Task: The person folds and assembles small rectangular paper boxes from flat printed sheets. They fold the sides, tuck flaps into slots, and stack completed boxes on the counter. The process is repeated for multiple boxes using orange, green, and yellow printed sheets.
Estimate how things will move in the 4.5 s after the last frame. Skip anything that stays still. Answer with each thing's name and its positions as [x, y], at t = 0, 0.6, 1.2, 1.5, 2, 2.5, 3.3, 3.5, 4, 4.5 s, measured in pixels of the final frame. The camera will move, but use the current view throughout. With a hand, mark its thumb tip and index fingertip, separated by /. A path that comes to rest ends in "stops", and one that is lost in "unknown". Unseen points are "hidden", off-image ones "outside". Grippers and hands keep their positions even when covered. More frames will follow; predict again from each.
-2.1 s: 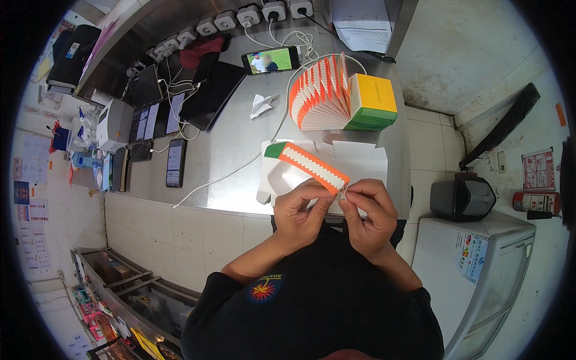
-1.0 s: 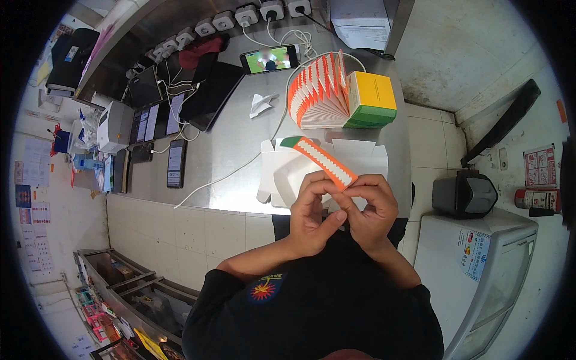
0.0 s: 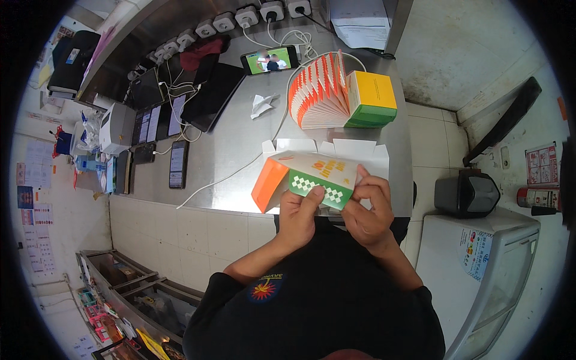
orange, green and yellow printed paper box: [304, 178] [298, 181] [289, 186] [288, 185] [285, 187] [284, 189] [286, 178] [299, 154] [286, 152] [282, 155]
left hand: [316, 188]/[325, 181] [330, 194]/[336, 190] [333, 195]/[333, 185] [335, 198]/[335, 191] [333, 196]/[334, 190] [333, 197]/[332, 188] [332, 201]/[331, 188] [325, 197]/[325, 186] [298, 197]/[284, 180] [294, 193]/[281, 179]
right hand: [340, 199]/[341, 203] [343, 197]/[348, 189] [341, 199]/[342, 191] [344, 199]/[344, 192] [343, 200]/[342, 191] [346, 199]/[345, 191] [339, 205]/[344, 197] [338, 205]/[347, 193] [321, 347]/[288, 357] [271, 355]/[248, 326]

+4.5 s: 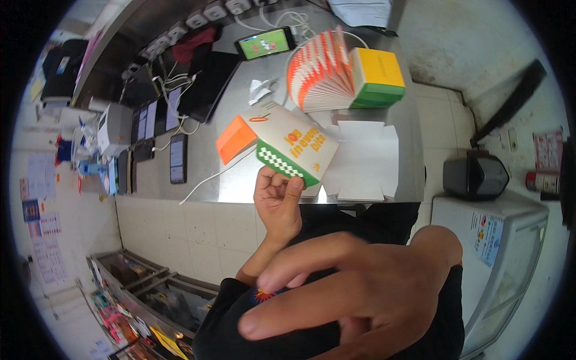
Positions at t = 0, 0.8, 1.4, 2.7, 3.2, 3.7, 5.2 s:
orange, green and yellow printed paper box: [284, 141] [329, 175] [275, 268] [333, 214] [348, 173] [426, 105] [349, 66]
orange, green and yellow printed paper box: [347, 164] [347, 164] [347, 164] [347, 164] [347, 164] [347, 164] [367, 144]
left hand: [298, 181]/[284, 167] [301, 198]/[306, 188] [343, 169]/[338, 174] [343, 165]/[335, 172] [336, 169]/[325, 169] [347, 168]/[331, 141] [367, 177]/[369, 164]
right hand: outside/[247, 345] [366, 209]/[383, 199] [377, 170]/[380, 164] [389, 161]/[377, 162] [393, 159]/[374, 160] [397, 133]/[392, 113] [373, 187]/[419, 160]

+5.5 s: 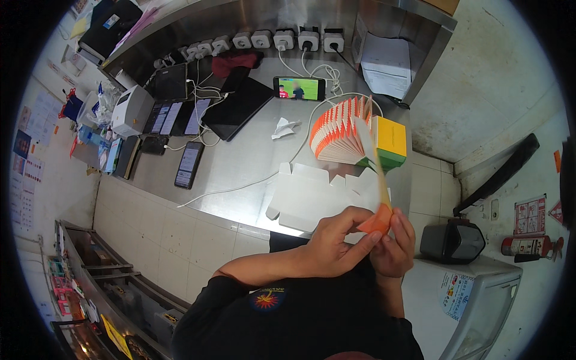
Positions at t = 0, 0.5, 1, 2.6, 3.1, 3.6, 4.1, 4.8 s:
orange, green and yellow printed paper box: [376, 175] [384, 183] [396, 184] [379, 205] [377, 204] [369, 207] [372, 185] [395, 206]
left hand: [376, 238]/[378, 219] [376, 237]/[376, 213] [388, 259]/[391, 224] [378, 250]/[383, 241] [378, 247]/[383, 235] [374, 252]/[378, 240] [374, 238]/[377, 213] [380, 237]/[379, 227]
right hand: [364, 237]/[388, 232] [380, 236]/[396, 237] [386, 251]/[399, 243] [381, 257]/[390, 248] [383, 252]/[388, 246] [373, 254]/[375, 249] [367, 236]/[382, 240] [369, 250]/[389, 255]

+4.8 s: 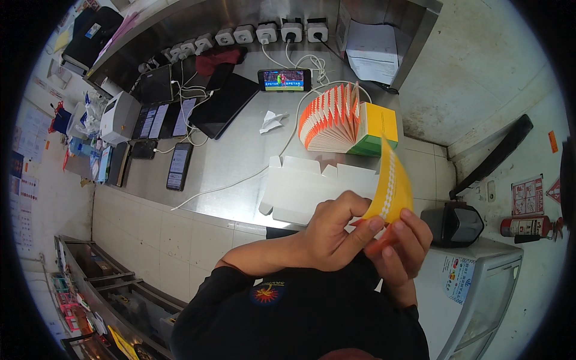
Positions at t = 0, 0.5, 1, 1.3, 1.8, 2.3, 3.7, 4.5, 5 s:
orange, green and yellow printed paper box: [389, 193] [359, 202] [348, 173] [350, 179] [344, 181] [346, 187] [321, 194] [308, 182] [318, 181]
left hand: [375, 226]/[373, 216] [367, 227]/[375, 220] [362, 214]/[365, 210] [363, 215]/[362, 211] [368, 226]/[375, 213] [373, 246]/[378, 222] [350, 221]/[356, 210] [350, 218]/[353, 214] [353, 224]/[353, 202]
right hand: [366, 240]/[387, 244] [387, 233]/[392, 223] [366, 224]/[375, 220] [365, 224]/[374, 220] [371, 218]/[378, 215] [366, 222]/[382, 218] [363, 221]/[371, 216] [359, 223]/[358, 217] [356, 219]/[364, 219]

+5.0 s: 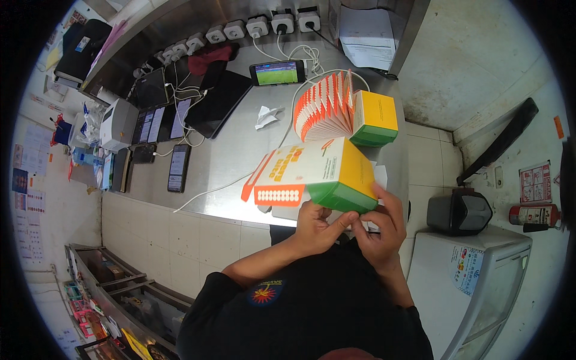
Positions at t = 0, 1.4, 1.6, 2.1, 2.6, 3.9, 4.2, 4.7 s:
orange, green and yellow printed paper box: [315, 176] [299, 204] [302, 198] [307, 200] [320, 208] [316, 192] [324, 191] [325, 185]
left hand: [353, 220]/[352, 196] [333, 220]/[334, 191] [333, 217]/[336, 190] [336, 217]/[340, 192] [357, 226]/[358, 202] [335, 219]/[337, 212] [345, 215]/[345, 206] [343, 207]/[343, 199]

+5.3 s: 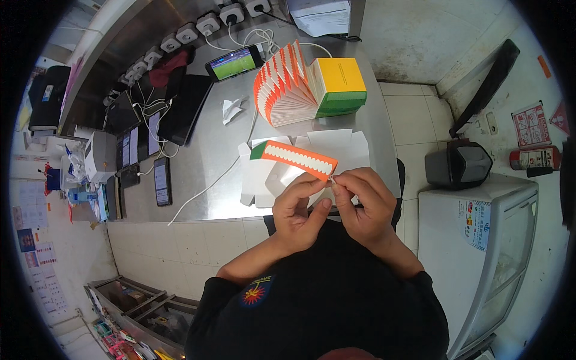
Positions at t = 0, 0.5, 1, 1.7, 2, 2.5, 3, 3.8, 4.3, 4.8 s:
orange, green and yellow printed paper box: [295, 171] [297, 159] [286, 177] [280, 174] [281, 193] [271, 186] [270, 189] [267, 193] [271, 201] [264, 199]
left hand: [328, 203]/[325, 182] [318, 195]/[312, 177] [323, 189]/[323, 172] [318, 190]/[325, 182] [325, 194]/[330, 183] [321, 196]/[324, 186] [322, 197]/[325, 192] [319, 198]/[321, 193] [325, 196]/[326, 190] [319, 198]/[320, 191]
right hand: [335, 185]/[338, 177] [322, 195]/[334, 182] [338, 187]/[331, 179] [326, 198]/[334, 186] [337, 191]/[340, 182] [334, 200]/[332, 193] [333, 197]/[332, 190] [330, 199]/[328, 192] [333, 198]/[334, 192] [328, 199]/[325, 194]

